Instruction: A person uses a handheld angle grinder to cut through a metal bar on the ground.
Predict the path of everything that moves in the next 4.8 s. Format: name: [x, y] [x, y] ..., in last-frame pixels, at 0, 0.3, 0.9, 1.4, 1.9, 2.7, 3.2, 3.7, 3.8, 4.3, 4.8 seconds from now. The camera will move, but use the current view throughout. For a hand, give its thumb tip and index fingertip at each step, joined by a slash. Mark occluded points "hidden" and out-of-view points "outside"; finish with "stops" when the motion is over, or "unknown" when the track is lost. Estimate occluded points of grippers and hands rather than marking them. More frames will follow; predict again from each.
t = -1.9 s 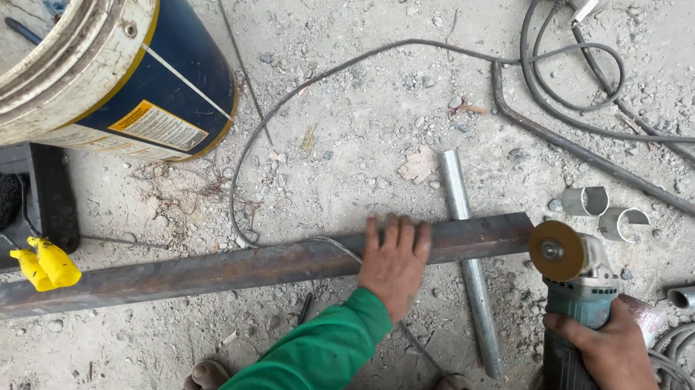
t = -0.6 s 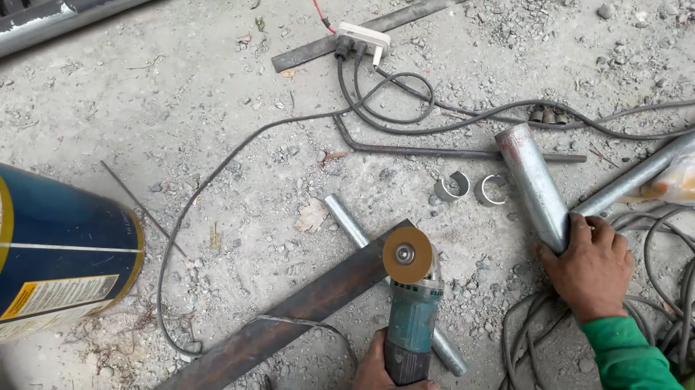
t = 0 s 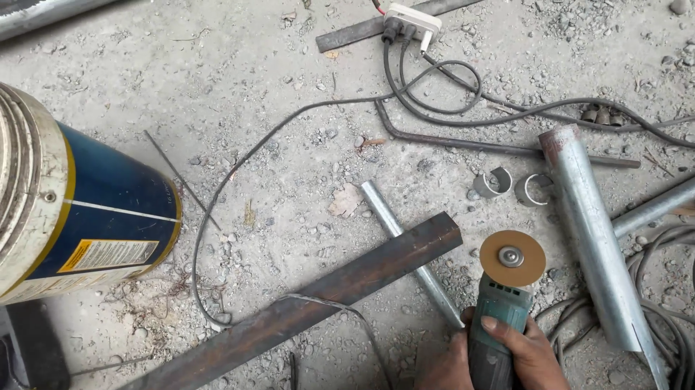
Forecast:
teal angle grinder: [502, 314] [527, 295] [520, 293] [513, 300] [516, 294] [511, 289] stops
long rusty steel angle bar: [237, 344] [221, 345] [226, 353] [224, 353] [225, 350] [211, 354] stops
left hand: [495, 345]/[468, 328] [408, 307]/[385, 258] [360, 307]/[358, 274] [358, 310]/[358, 273] [361, 307]/[359, 271] [363, 300]/[358, 270] [363, 297]/[360, 270] [360, 292]/[358, 270] [362, 296]/[359, 270] [362, 301]/[358, 270] [360, 292]/[359, 269]
right hand: [487, 317]/[482, 304] [508, 305]/[521, 282] [502, 319]/[534, 309] [493, 324]/[524, 310] [494, 319]/[533, 305] [490, 319]/[533, 297] stops

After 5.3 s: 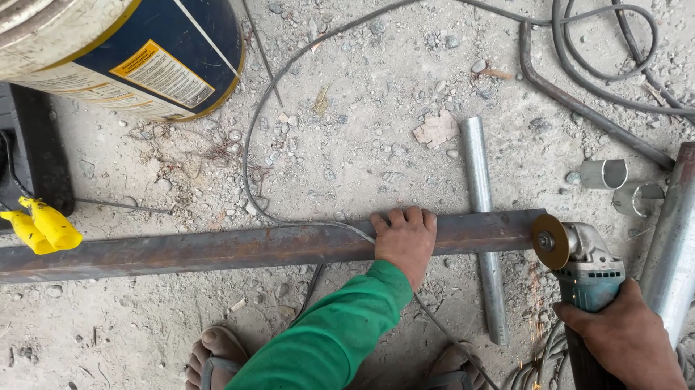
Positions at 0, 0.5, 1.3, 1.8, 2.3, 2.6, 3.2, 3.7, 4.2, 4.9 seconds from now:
teal angle grinder: [590, 286] [587, 278] [595, 300] [594, 293] [594, 299] [595, 294] [597, 288] [594, 295] [592, 293] [597, 289]
right hand: [556, 305]/[611, 299] [557, 303]/[600, 294] [565, 315]/[598, 304] [558, 310]/[600, 310] [558, 317]/[608, 314] [561, 310]/[608, 313] [561, 305]/[610, 303] [558, 315]/[610, 316] [560, 310]/[608, 309] [566, 310]/[611, 309]

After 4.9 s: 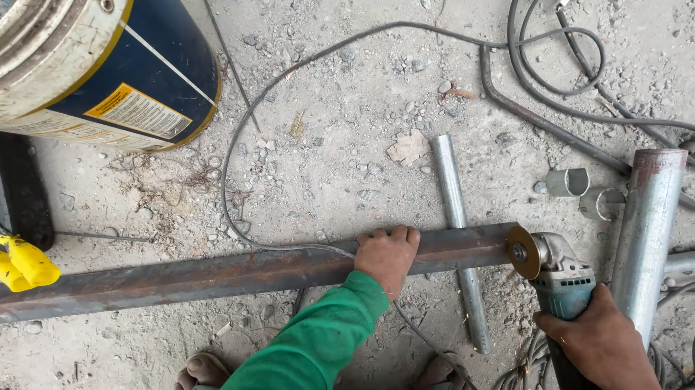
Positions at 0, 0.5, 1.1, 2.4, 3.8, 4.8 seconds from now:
teal angle grinder: [565, 294] [563, 296] [562, 301] [568, 307] [561, 302] [555, 306]
right hand: [537, 316]/[579, 313] [535, 318]/[578, 311] [534, 323]/[578, 319] [542, 329]/[580, 331] [536, 320]/[577, 318] [526, 324]/[570, 320]

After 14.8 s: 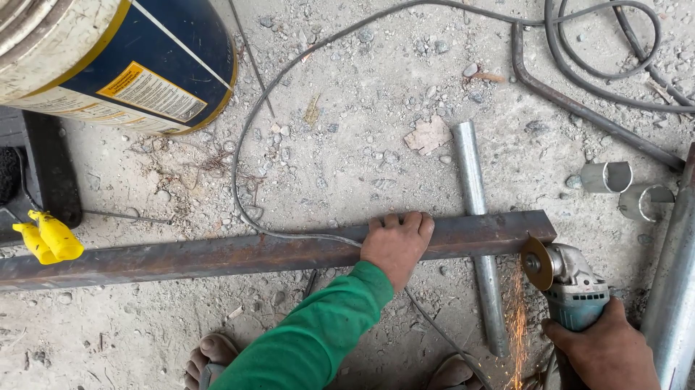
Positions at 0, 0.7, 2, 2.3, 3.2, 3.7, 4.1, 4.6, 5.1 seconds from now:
teal angle grinder: [577, 305] [576, 307] [579, 306] [578, 307] [579, 310] [572, 309] [616, 337] [647, 358] [636, 339]
long rusty steel angle bar: [261, 253] [258, 255] [257, 257] [257, 256] [259, 258] [260, 256] [261, 255] [268, 262] [307, 259]
left hand: [398, 250]/[421, 221] [395, 255]/[421, 221] [401, 249]/[422, 220] [402, 248]/[421, 219] [398, 255]/[423, 219] [400, 254]/[425, 220] [404, 251]/[418, 218] [425, 340]/[473, 254] [479, 282]/[441, 192]
right hand: [542, 327]/[596, 324] [541, 325]/[595, 325] [552, 328]/[590, 325] [548, 330]/[590, 325] [546, 329]/[594, 323] [546, 333]/[592, 330] [567, 346]/[612, 344] [614, 357]/[652, 329] [609, 337]/[629, 313]

